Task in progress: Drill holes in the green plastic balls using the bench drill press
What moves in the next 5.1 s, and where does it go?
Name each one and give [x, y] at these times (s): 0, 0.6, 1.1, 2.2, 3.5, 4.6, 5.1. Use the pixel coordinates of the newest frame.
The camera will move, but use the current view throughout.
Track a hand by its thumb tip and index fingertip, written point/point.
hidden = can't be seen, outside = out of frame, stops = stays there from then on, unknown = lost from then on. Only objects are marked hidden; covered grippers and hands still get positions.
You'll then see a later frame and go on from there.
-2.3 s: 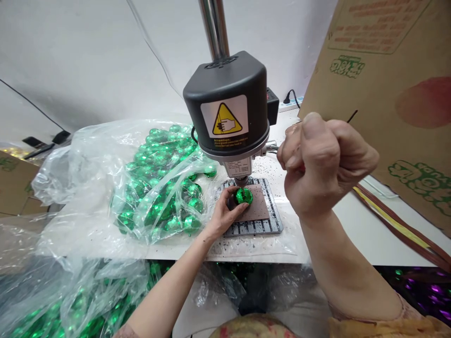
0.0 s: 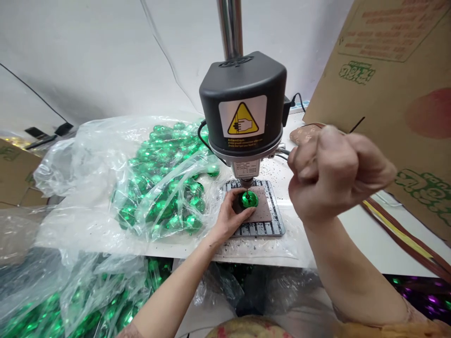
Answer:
shiny green plastic ball: [214, 170] [214, 170] [215, 169] [244, 197] [249, 200] [250, 200] [260, 292]
left hand: [253, 206]/[245, 191] [252, 298]/[264, 288] [218, 172]/[217, 167] [247, 203]/[238, 189] [255, 209]/[247, 191] [256, 207]/[246, 191] [261, 304]/[276, 301]
right hand: [318, 139]/[318, 182] [325, 113]/[316, 163] [328, 114]/[310, 163] [329, 118]/[313, 168] [315, 153]/[320, 190] [308, 168]/[324, 201] [327, 107]/[320, 159]

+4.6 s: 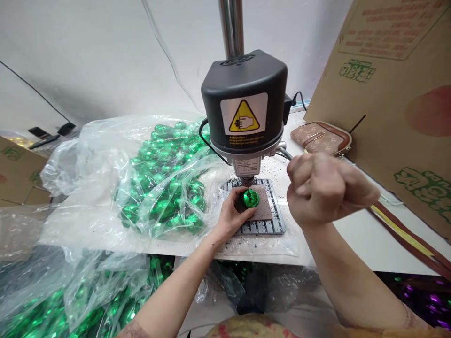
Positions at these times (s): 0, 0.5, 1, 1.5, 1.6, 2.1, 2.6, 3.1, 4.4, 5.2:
shiny green plastic ball: [251, 198] [261, 288] hidden hidden hidden hidden hidden hidden hidden hidden
shiny green plastic ball: hidden hidden hidden [204, 186] [208, 183] [217, 193] [232, 192] [242, 196] [250, 199] [250, 198]
metal drill press lever: [286, 155] [284, 149] [283, 151] [285, 149] [285, 150] [285, 150] [287, 149] [293, 149] [286, 152] [286, 154]
left hand: [257, 206]/[247, 190] [262, 302]/[277, 299] [211, 194]/[220, 186] [203, 193]/[210, 186] [210, 187]/[217, 177] [221, 194]/[223, 185] [230, 189]/[226, 183] [247, 200]/[240, 187] [254, 206]/[248, 189] [254, 206]/[247, 190]
right hand: [308, 166]/[324, 199] [327, 105]/[320, 156] [330, 113]/[316, 158] [329, 117]/[316, 165] [330, 119]/[317, 167] [332, 122]/[314, 166] [331, 125]/[317, 171] [330, 131]/[314, 172] [319, 147]/[322, 189] [305, 177]/[321, 202]

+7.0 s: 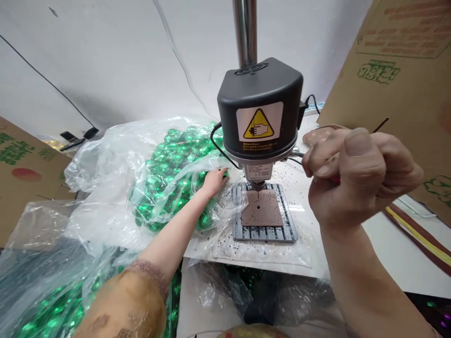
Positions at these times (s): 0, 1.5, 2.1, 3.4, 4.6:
shiny green plastic ball: [224, 174] [251, 193] [263, 199] [265, 202] [263, 204]
left hand: [226, 178]/[228, 171] [251, 197]/[244, 183] [258, 207]/[252, 190] [264, 210]/[257, 193] [265, 210]/[256, 193]
right hand: [347, 136]/[328, 176] [348, 143]/[332, 186] [353, 94]/[336, 158] [328, 165]/[338, 201] [335, 117]/[333, 169]

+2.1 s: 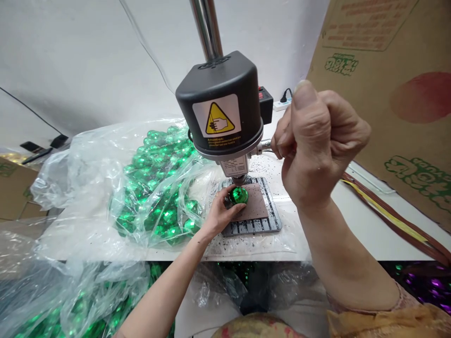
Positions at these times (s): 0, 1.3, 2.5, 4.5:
left hand: [244, 203]/[237, 186] [250, 205]/[242, 189] [251, 204]/[241, 189] [145, 193]/[142, 198]
right hand: [299, 85]/[294, 148] [290, 156]/[305, 189] [289, 109]/[294, 160] [298, 116]/[290, 162]

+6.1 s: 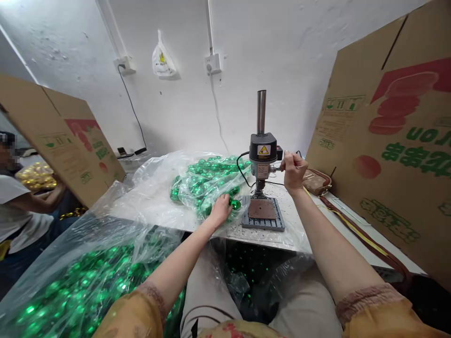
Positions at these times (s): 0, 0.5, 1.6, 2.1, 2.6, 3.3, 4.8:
shiny green plastic ball: [235, 205] [237, 199] [254, 196] [256, 198] [260, 201] stops
left hand: [230, 205]/[230, 201] [243, 202]/[242, 197] [257, 198]/[250, 194] [257, 198]/[253, 194] [264, 205]/[259, 196] stops

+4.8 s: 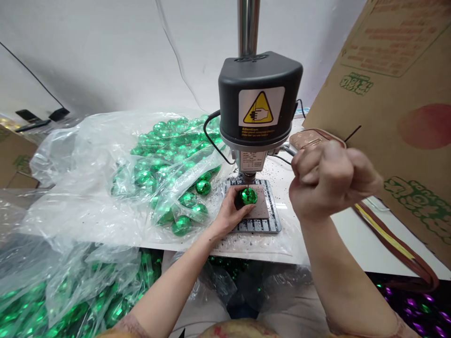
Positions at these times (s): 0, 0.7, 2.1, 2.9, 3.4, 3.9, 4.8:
shiny green plastic ball: [249, 196] [241, 275] hidden hidden hidden hidden hidden
shiny green plastic ball: [204, 187] [204, 187] [241, 190] [250, 195] stops
metal drill press lever: [289, 150] [286, 151] [298, 148] [300, 147] [298, 147] [292, 150] [292, 151]
left hand: [254, 203]/[246, 188] [243, 284]/[251, 271] [244, 192]/[235, 182] [253, 205]/[245, 189] stops
right hand: [323, 148]/[319, 186] [340, 111]/[326, 158] [340, 114]/[319, 162] [342, 113]/[321, 161] [337, 117]/[322, 166] [323, 149]/[320, 186] [320, 150]/[319, 188]

